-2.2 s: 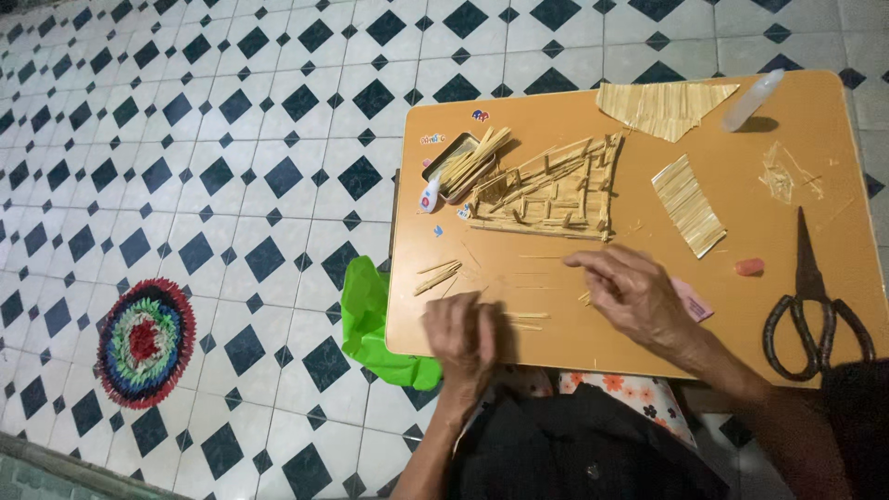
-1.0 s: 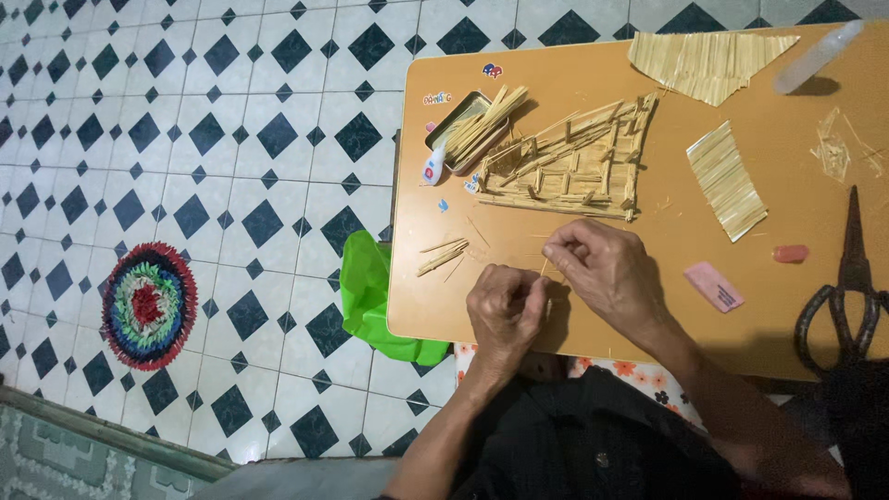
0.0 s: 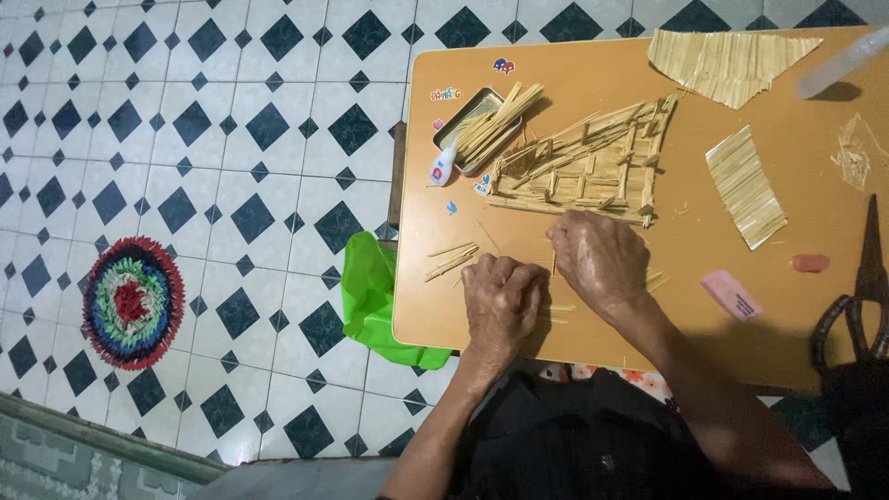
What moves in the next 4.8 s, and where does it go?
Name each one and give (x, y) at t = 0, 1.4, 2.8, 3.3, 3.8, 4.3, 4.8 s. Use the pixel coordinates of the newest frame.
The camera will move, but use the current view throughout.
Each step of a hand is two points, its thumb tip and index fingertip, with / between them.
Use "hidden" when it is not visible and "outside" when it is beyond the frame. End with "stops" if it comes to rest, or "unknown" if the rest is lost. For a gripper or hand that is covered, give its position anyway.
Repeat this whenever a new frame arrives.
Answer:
short bamboo stick: hidden hidden (658, 274) (629, 271) (637, 284) (614, 280) (607, 263)
left hand: (538, 278)/(542, 279) (564, 295)/(551, 262) (610, 306)/(608, 289) (652, 287)/(645, 285) (648, 297)/(637, 307) (616, 297)/(618, 295) (560, 269)/(560, 271)
right hand: (562, 232)/(569, 242) (651, 263)/(639, 255) (675, 279)/(680, 277) (641, 297)/(643, 287) (643, 294)/(643, 283) (625, 274)/(628, 280) (624, 237)/(632, 256)

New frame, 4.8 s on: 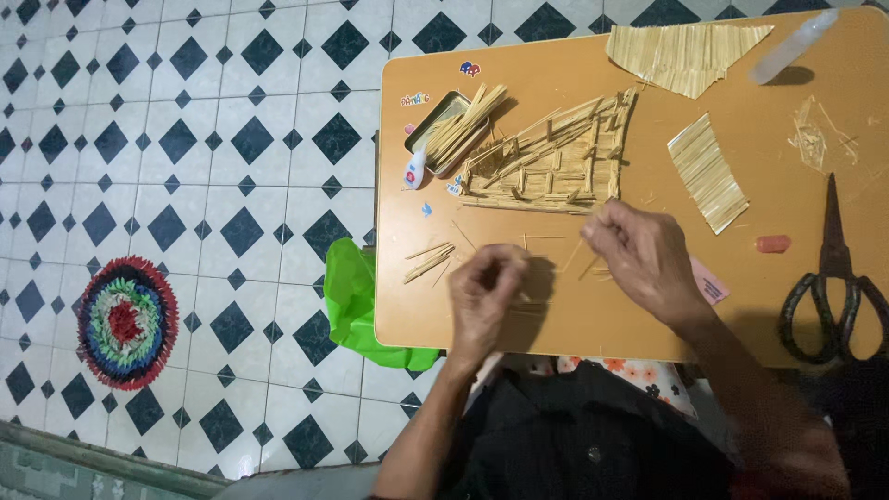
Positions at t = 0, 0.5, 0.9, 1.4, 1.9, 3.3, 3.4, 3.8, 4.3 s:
short bamboo stick: (574, 254) (542, 255) (533, 253) (531, 251) (532, 252) (531, 248) (531, 247) (525, 250) (514, 253)
short bamboo stick: hidden (485, 258) (492, 256) (493, 256) (496, 255) (517, 244) (518, 244) (509, 244) (492, 251)
left hand: (526, 262)/(526, 264) (494, 269)/(494, 262) (498, 269)/(500, 261) (500, 269)/(502, 261) (500, 269)/(502, 262) (515, 254)/(524, 248) (516, 254)/(525, 248) (506, 256)/(513, 249) (488, 263)/(490, 263)
right hand: (588, 228)/(597, 245) (540, 227)/(552, 239) (537, 227)/(544, 239) (536, 223)/(544, 235) (540, 225)/(543, 239) (553, 259)/(541, 253) (550, 260)/(537, 253) (548, 246)/(540, 235) (537, 236)/(549, 250)

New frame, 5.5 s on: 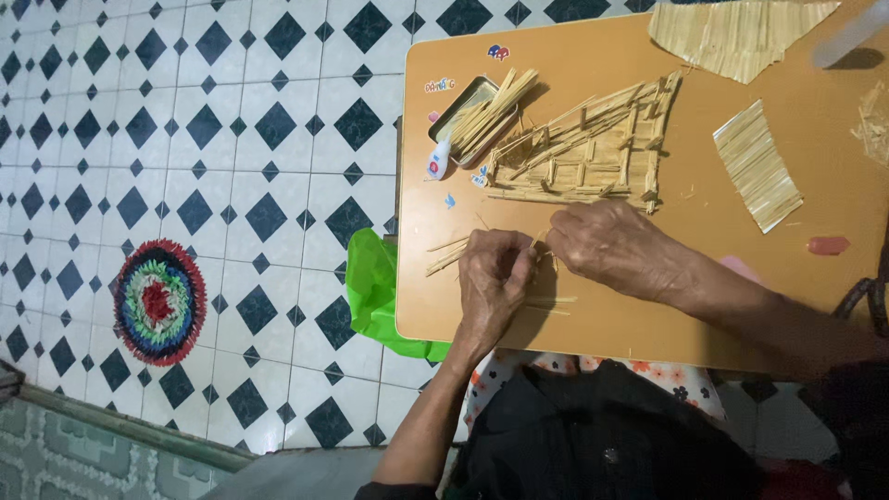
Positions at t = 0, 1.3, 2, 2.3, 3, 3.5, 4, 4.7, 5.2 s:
short bamboo stick: (539, 246) (538, 248) (538, 248) (534, 252) (562, 253) (560, 254) (554, 254) stops
left hand: (533, 250)/(535, 256) (531, 255)/(526, 259) (531, 254)/(527, 260) (531, 258)/(530, 264) (512, 250)/(514, 260) (515, 260)/(515, 269) (519, 258)/(519, 265) (517, 260)/(517, 267) (528, 255)/(528, 263)
right hand: (563, 240)/(576, 249) (572, 271)/(560, 265) (569, 273)/(556, 269) (576, 260)/(569, 253) (580, 232)/(583, 239) (574, 230)/(582, 246) (567, 224)/(576, 239) (571, 219)/(578, 238) (570, 233)/(585, 253)

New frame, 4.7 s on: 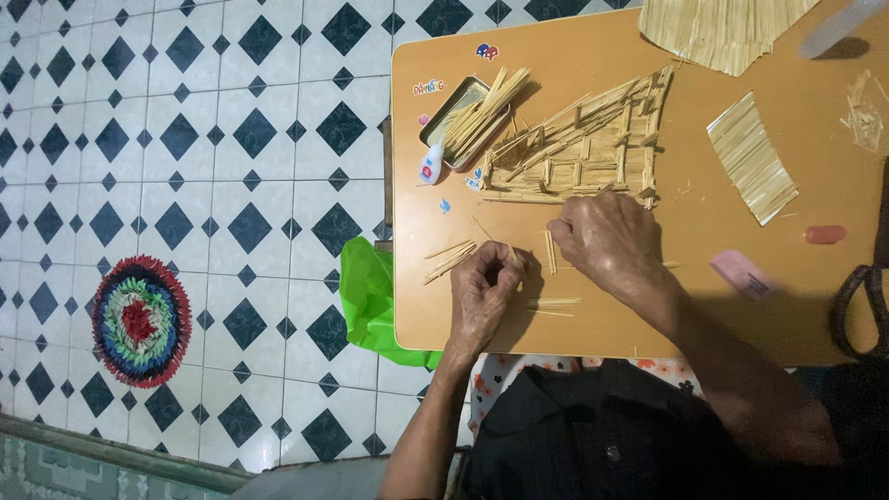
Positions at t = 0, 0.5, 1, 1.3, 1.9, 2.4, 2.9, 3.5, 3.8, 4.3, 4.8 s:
short bamboo stick: (513, 253) (526, 248) hidden hidden hidden hidden hidden hidden hidden hidden (568, 269)
left hand: (519, 264)/(519, 271) (531, 260)/(532, 268) (534, 259)/(536, 267) (534, 260)/(538, 266) (529, 254)/(531, 262) (522, 257)/(524, 267) (531, 259)/(533, 271) (538, 257)/(541, 255) (540, 258)/(544, 256) (540, 258)/(542, 262) (569, 274)/(571, 280)
right hand: (572, 220)/(581, 240) (573, 235)/(589, 255) (565, 246)/(569, 258) (566, 248)/(566, 254) (558, 275)/(550, 225) (558, 279)/(551, 226) (558, 278)/(551, 224) (573, 265)/(560, 235) (573, 265)/(559, 234) (574, 266)/(565, 236) (576, 269)/(580, 262)

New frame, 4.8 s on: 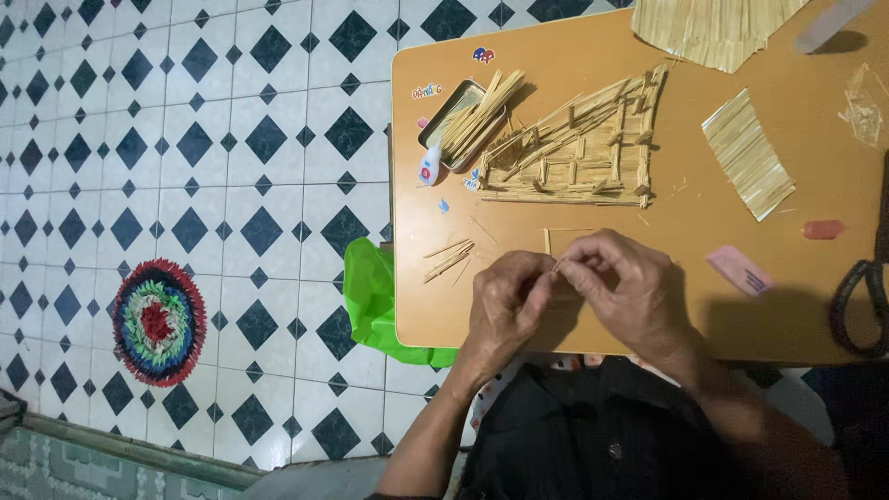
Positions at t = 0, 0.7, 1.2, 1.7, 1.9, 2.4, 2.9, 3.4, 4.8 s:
left hand: (558, 270)/(560, 277) (529, 275)/(531, 277) (514, 278)/(516, 274) (518, 277)/(520, 271) (522, 275)/(525, 269) (526, 274)/(530, 270) (525, 262)/(531, 265) stops
right hand: (565, 266)/(569, 259) (597, 225)/(597, 245) (567, 227)/(578, 242) (556, 233)/(568, 241) (558, 227)/(569, 238) (562, 225)/(573, 243) (575, 244)/(581, 254) (568, 254)/(565, 256) (574, 251)/(563, 247)

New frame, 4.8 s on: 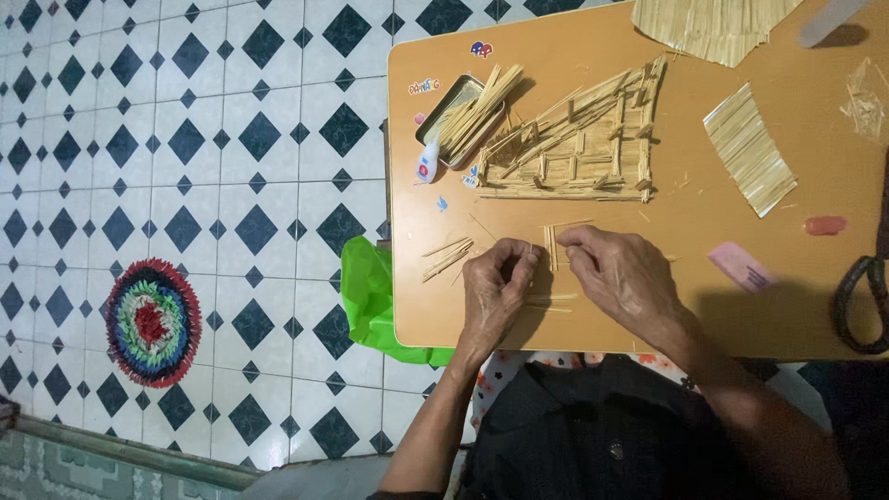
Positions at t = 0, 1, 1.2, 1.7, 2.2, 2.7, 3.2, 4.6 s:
long thin bamboo sliver: (569, 224) (561, 227) (559, 228) (568, 233) (567, 242) (564, 243) (560, 235) hidden
left hand: (531, 257)/(537, 262) (487, 252)/(485, 248) (552, 288)/(550, 269) (560, 277)/(548, 266) (561, 256)/(539, 260) (556, 258)/(543, 260) (552, 261)/(554, 254) (545, 271)/(549, 254)
right hand: (576, 249)/(565, 245) (582, 221)/(593, 233) (579, 229)/(589, 234) (592, 240)/(606, 240) (593, 247)/(605, 249) (572, 242)/(593, 245) (573, 239)/(591, 241) (583, 244)/(576, 242)

